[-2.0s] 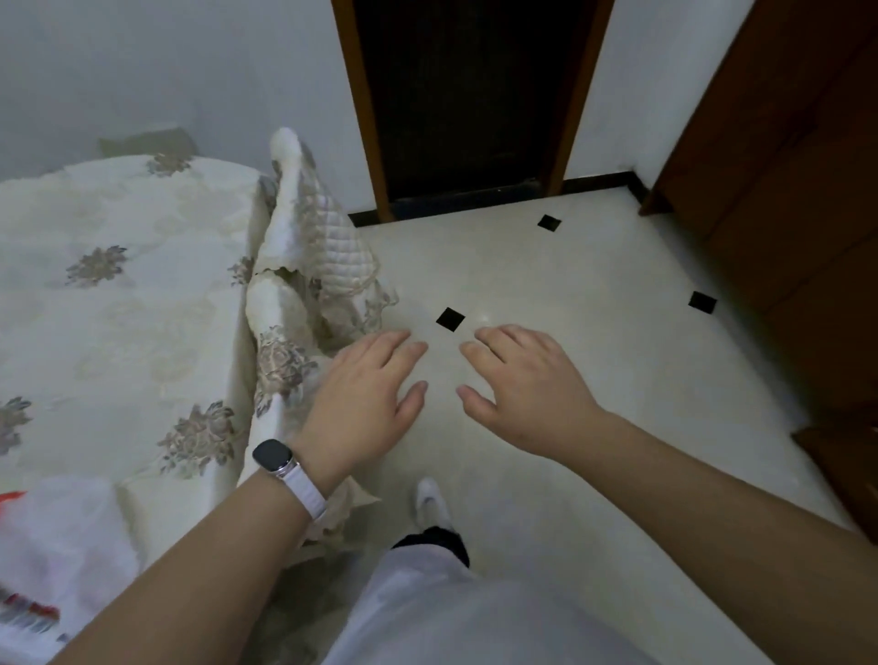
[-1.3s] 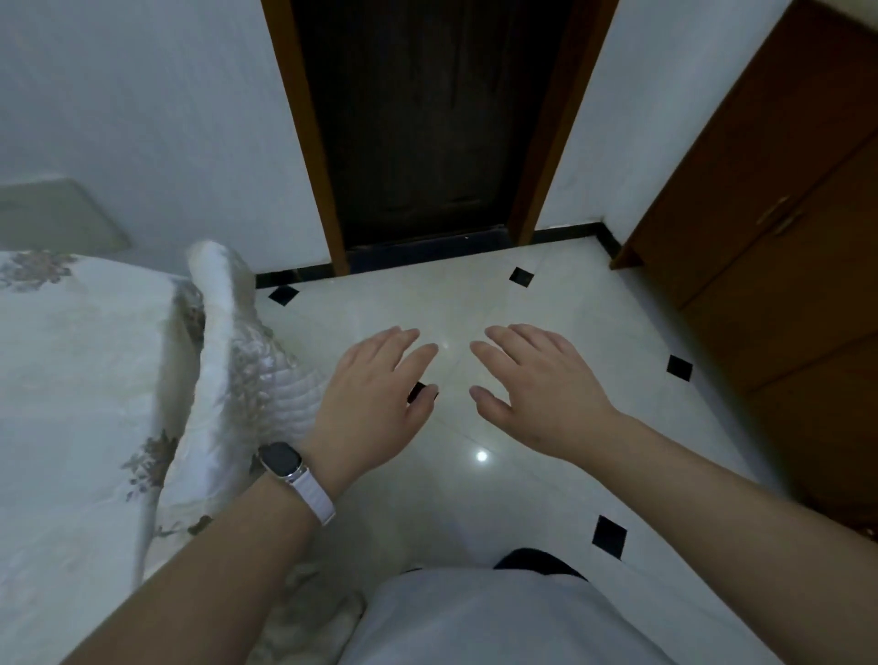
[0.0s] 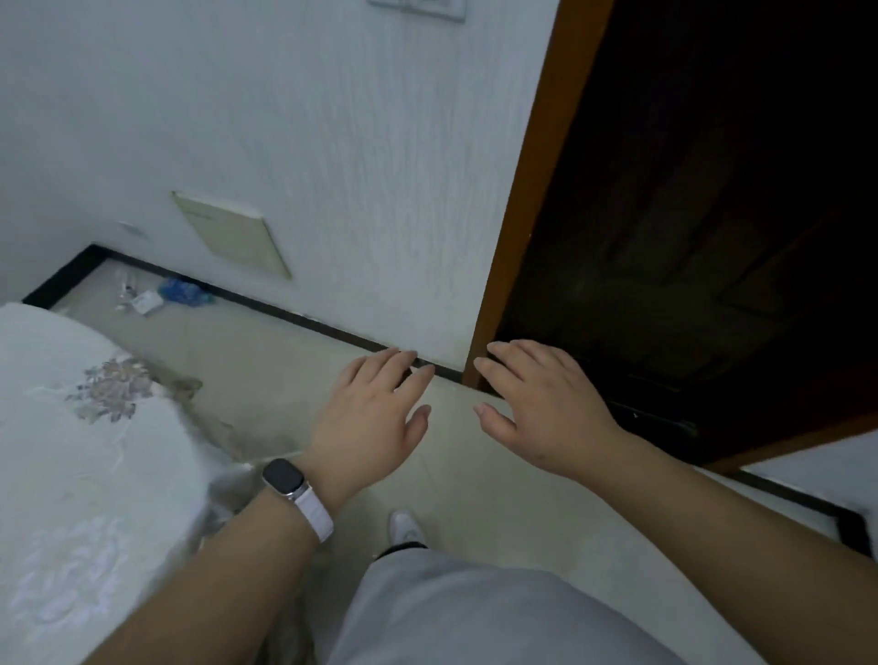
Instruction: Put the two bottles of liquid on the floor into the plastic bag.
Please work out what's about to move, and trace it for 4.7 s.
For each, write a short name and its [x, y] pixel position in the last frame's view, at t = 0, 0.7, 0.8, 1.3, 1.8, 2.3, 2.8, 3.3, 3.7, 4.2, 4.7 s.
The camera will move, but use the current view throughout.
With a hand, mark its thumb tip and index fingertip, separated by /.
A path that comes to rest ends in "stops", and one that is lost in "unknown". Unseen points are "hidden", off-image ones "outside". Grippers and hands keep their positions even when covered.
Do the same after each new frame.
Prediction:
wide blue bottle with teal cap: [184, 292] [184, 292] [184, 292] [184, 292] [184, 292] [184, 292] [184, 292] [184, 292] [184, 292] [178, 296] [166, 289]
left hand: [420, 408]/[419, 372] [274, 237]/[264, 220] [255, 212]/[245, 199] [150, 179]/[133, 176] outside outside outside outside [96, 267]/[96, 269] [126, 286]/[110, 285] [123, 291]/[114, 296]
right hand: [480, 405]/[483, 368] [322, 213]/[321, 199] [302, 188]/[301, 178] [198, 152]/[193, 147] [55, 116]/[57, 111] outside outside [54, 184]/[64, 181] [132, 261]/[138, 255] [170, 301]/[175, 282] [159, 296]/[162, 272]

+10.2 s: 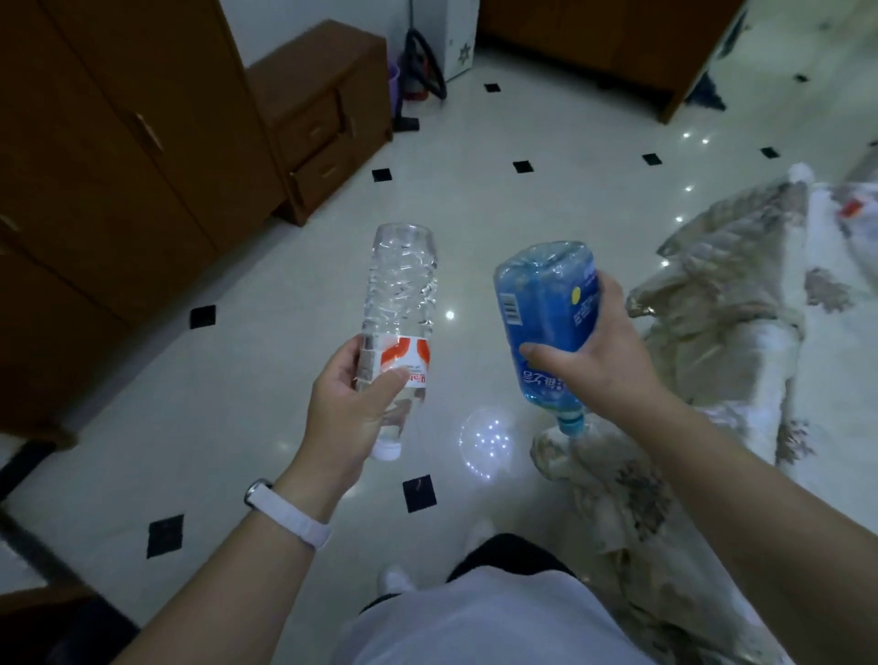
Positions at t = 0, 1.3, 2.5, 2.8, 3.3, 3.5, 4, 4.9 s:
clear water bottle with red and white label: [398, 333] [580, 49] [856, 50] outside outside outside outside outside
wide blue bottle with teal cap: [550, 325] [659, 44] outside outside outside outside outside outside
left hand: [405, 372]/[398, 342] [581, 42]/[585, 26] [852, 25]/[868, 17] outside outside outside outside outside
right hand: [523, 349]/[574, 273] [638, 44]/[687, 20] outside outside outside outside outside outside

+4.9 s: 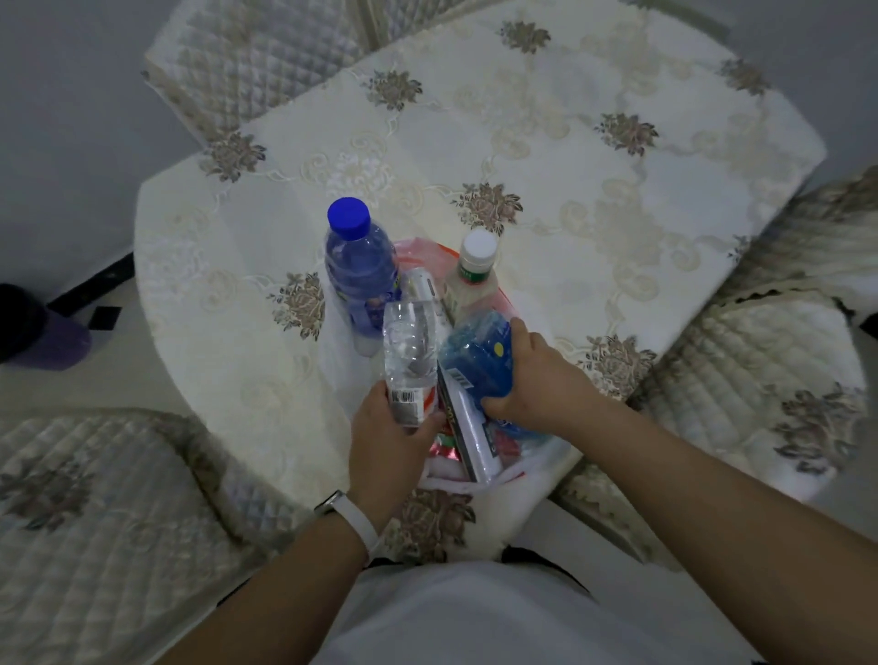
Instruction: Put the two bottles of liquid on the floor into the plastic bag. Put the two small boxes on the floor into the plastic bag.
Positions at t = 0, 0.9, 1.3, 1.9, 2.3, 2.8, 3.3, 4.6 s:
wide blue bottle with teal cap: [484, 363] [504, 373] [504, 373] [504, 373] hidden hidden hidden hidden
left hand: [442, 412]/[417, 386] [466, 437]/[468, 388] [638, 500]/[642, 445] outside outside outside outside outside
right hand: [480, 403]/[507, 319] [523, 441]/[544, 402] [709, 500]/[713, 457] outside outside outside outside outside

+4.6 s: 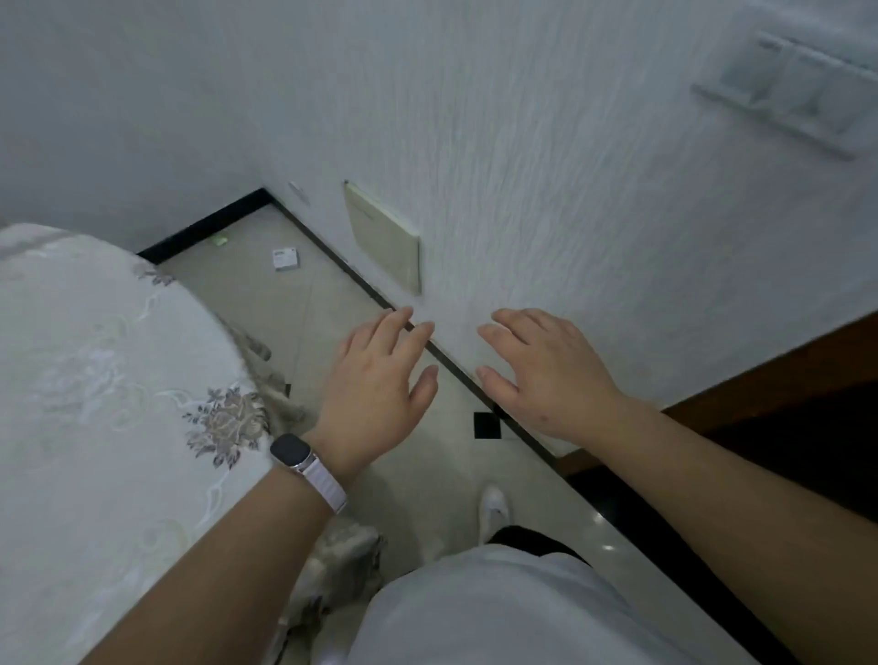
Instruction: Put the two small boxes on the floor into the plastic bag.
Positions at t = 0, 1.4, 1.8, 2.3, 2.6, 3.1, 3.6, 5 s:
small white printed box: [285, 258] [285, 258] [285, 258] [285, 258] [285, 258] [285, 258] [281, 260] [254, 243]
left hand: [426, 368]/[419, 327] [154, 92]/[146, 86] [123, 68]/[114, 65] [133, 78]/[128, 84] [168, 131]/[165, 135] [223, 210]/[219, 208] [231, 247]/[220, 238] [224, 247]/[209, 239]
right hand: [485, 370]/[491, 338] [214, 76]/[226, 77] [189, 75]/[199, 79] [188, 84]/[199, 91] [211, 129]/[223, 134] [255, 222]/[258, 217] [277, 263]/[272, 246] [246, 240]/[251, 236]

